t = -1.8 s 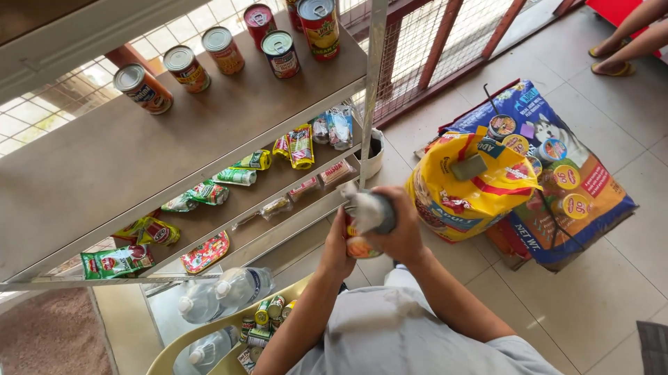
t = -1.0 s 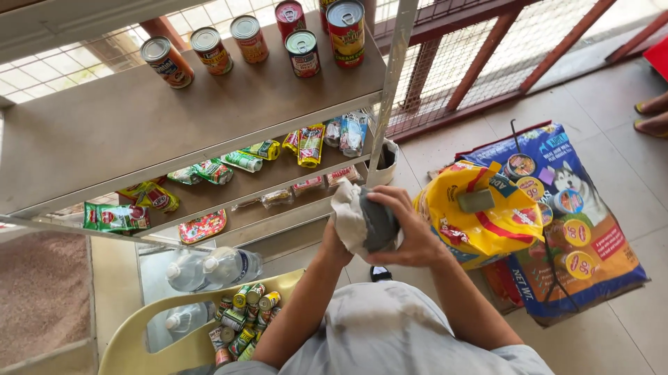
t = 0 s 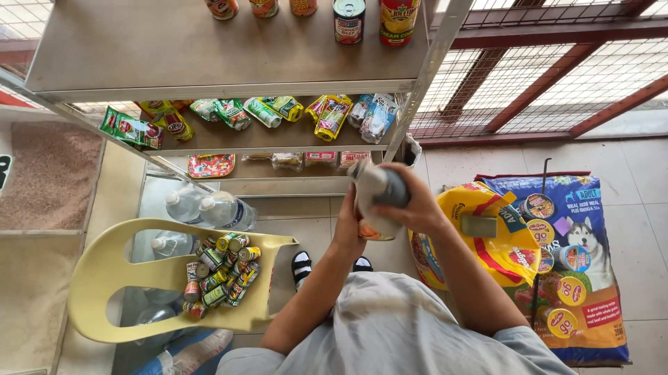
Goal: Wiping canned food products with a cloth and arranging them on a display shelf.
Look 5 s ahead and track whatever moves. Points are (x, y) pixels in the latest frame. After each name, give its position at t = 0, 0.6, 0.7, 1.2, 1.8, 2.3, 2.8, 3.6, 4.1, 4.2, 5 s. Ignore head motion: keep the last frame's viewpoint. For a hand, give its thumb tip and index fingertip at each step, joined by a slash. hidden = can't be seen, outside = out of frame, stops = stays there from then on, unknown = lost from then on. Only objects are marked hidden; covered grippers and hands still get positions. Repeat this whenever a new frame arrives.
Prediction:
red beef loaf can: (372, 223) (337, 219) (331, 219) (280, 208) (315, 207) (348, 206) (414, 221) (397, 217) (340, 213) (335, 204) (315, 206)
gray and white cloth: (380, 193) (328, 200) (325, 189) (270, 170) (245, 190) (366, 172) (440, 194) (427, 187) (353, 184) (356, 178) (336, 185)
left hand: (346, 188)/(373, 188) (311, 185)/(338, 179) (298, 182)/(325, 178) (246, 178)/(280, 174) (244, 174)/(277, 174) (335, 171)/(353, 181) (405, 186)/(425, 195) (386, 184)/(401, 192) (330, 170)/(354, 177) (325, 164)/(351, 174) (315, 162)/(336, 194)
right hand: (368, 214)/(375, 168) (326, 235)/(330, 174) (317, 212)/(323, 169) (266, 187)/(277, 158) (238, 222)/(250, 167) (353, 184)/(376, 162) (413, 214)/(454, 179) (408, 201)/(438, 178) (332, 212)/(361, 165) (335, 195)/(369, 165) (314, 190)/(353, 175)

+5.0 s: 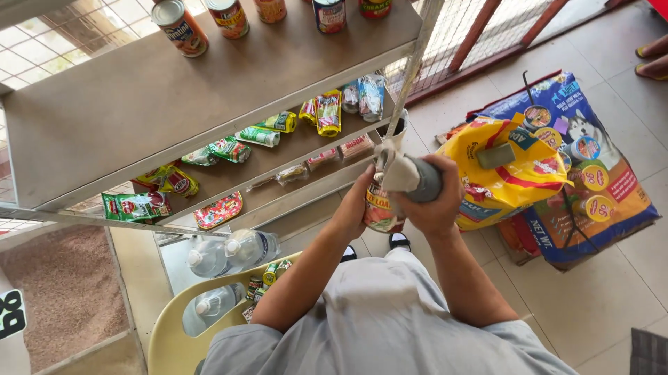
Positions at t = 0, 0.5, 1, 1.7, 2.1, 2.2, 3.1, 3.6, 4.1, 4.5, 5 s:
red beef loaf can: (383, 205) (402, 198) (410, 182) (419, 163) (423, 163) (426, 159) (405, 152) (398, 151) (395, 151) (392, 150) (384, 142)
gray and white cloth: (409, 175) (432, 169) (457, 151) (446, 124) (456, 128) (465, 124) (424, 118) (421, 113) (400, 143) (421, 119) (417, 137)
left hand: (366, 163)/(396, 185) (378, 166)/(402, 165) (387, 154)/(420, 154) (404, 133)/(420, 129) (418, 140)/(418, 123) (425, 140)/(419, 118) (389, 124)/(390, 118) (386, 129)/(384, 119) (387, 130)/(397, 124) (380, 128)/(386, 129) (388, 140)/(388, 126)
right hand: (387, 189)/(424, 158) (416, 178)/(437, 150) (432, 173)/(464, 129) (437, 142)/(452, 105) (437, 151)/(452, 109) (437, 137)/(464, 101) (412, 141)/(434, 96) (407, 139)/(433, 89) (407, 192)/(403, 111) (414, 169)/(413, 87) (408, 178)/(423, 88)

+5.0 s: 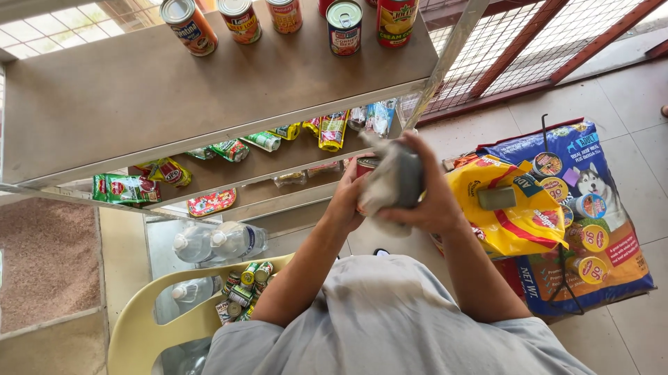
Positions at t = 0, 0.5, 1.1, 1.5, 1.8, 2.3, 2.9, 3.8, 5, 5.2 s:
red beef loaf can: (365, 173) (370, 189) (357, 167) (360, 169) (364, 166) (370, 170) (380, 165) (367, 170) (343, 150) (363, 147)
gray and white cloth: (392, 180) (393, 182) (383, 181) (391, 181) (377, 200) (397, 182) (393, 204) (400, 182) (457, 165) (443, 165)
left hand: (369, 173)/(373, 156) (374, 170)/(374, 153) (370, 184)/(371, 135) (384, 185)/(370, 140) (381, 183)/(368, 140) (379, 177)/(375, 142) (385, 171)/(385, 137) (383, 180)/(376, 140) (360, 143)/(330, 126) (352, 143)/(356, 139)
right hand: (376, 221)/(408, 131) (374, 208)/(391, 151) (376, 216)/(376, 168) (378, 221)/(377, 170) (367, 239)/(361, 188) (382, 210)/(386, 167) (388, 242)/(377, 195) (380, 201)/(384, 157) (455, 175)/(453, 176) (428, 179)/(424, 174)

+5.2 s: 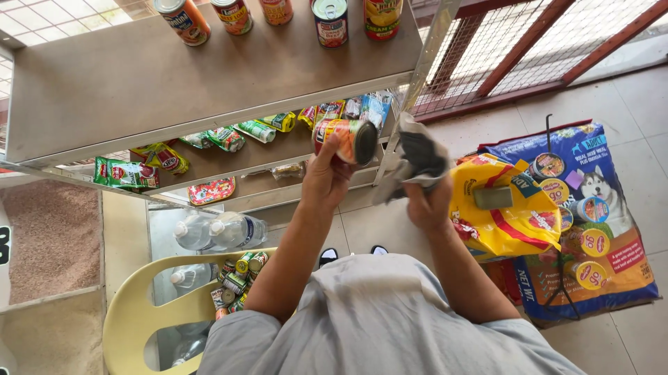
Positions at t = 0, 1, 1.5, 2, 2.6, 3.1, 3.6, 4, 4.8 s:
red beef loaf can: (344, 141) (365, 148) (343, 161) (313, 170) (279, 166) (274, 177) (291, 171) (306, 161) (365, 158)
gray and white cloth: (416, 159) (396, 187) (383, 191) (336, 189) (279, 219) (307, 225) (285, 222) (317, 207) (389, 167)
left hand: (333, 136)/(340, 133) (360, 143)/(370, 144) (343, 154)/(336, 150) (316, 169)/(315, 164) (267, 166)/(281, 160) (257, 170)/(275, 161) (273, 162)/(301, 163) (289, 155)/(317, 152) (339, 135)/(364, 137)
right hand: (401, 173)/(398, 168) (390, 222)/(385, 178) (366, 213)/(374, 171) (323, 205)/(332, 155) (268, 248)/(272, 199) (297, 244)/(309, 195) (275, 252)/(278, 209) (308, 234)/(310, 193) (369, 200)/(373, 148)

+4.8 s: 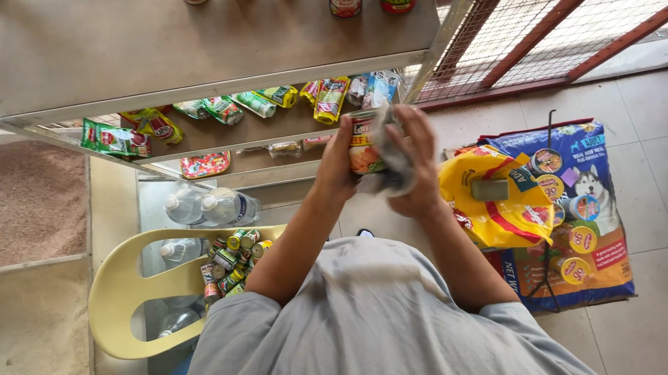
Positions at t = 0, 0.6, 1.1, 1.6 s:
red beef loaf can: (366, 145) (380, 136) (377, 159) (349, 162)
gray and white cloth: (392, 154) (390, 182) (420, 139) (377, 136)
left hand: (342, 120)/(366, 123) (358, 131)/(397, 133) (347, 124)/(385, 128) (356, 147)/(359, 136)
right hand: (369, 187)/(377, 133) (380, 195)/(379, 171) (402, 173)/(402, 155) (355, 132)/(384, 115)

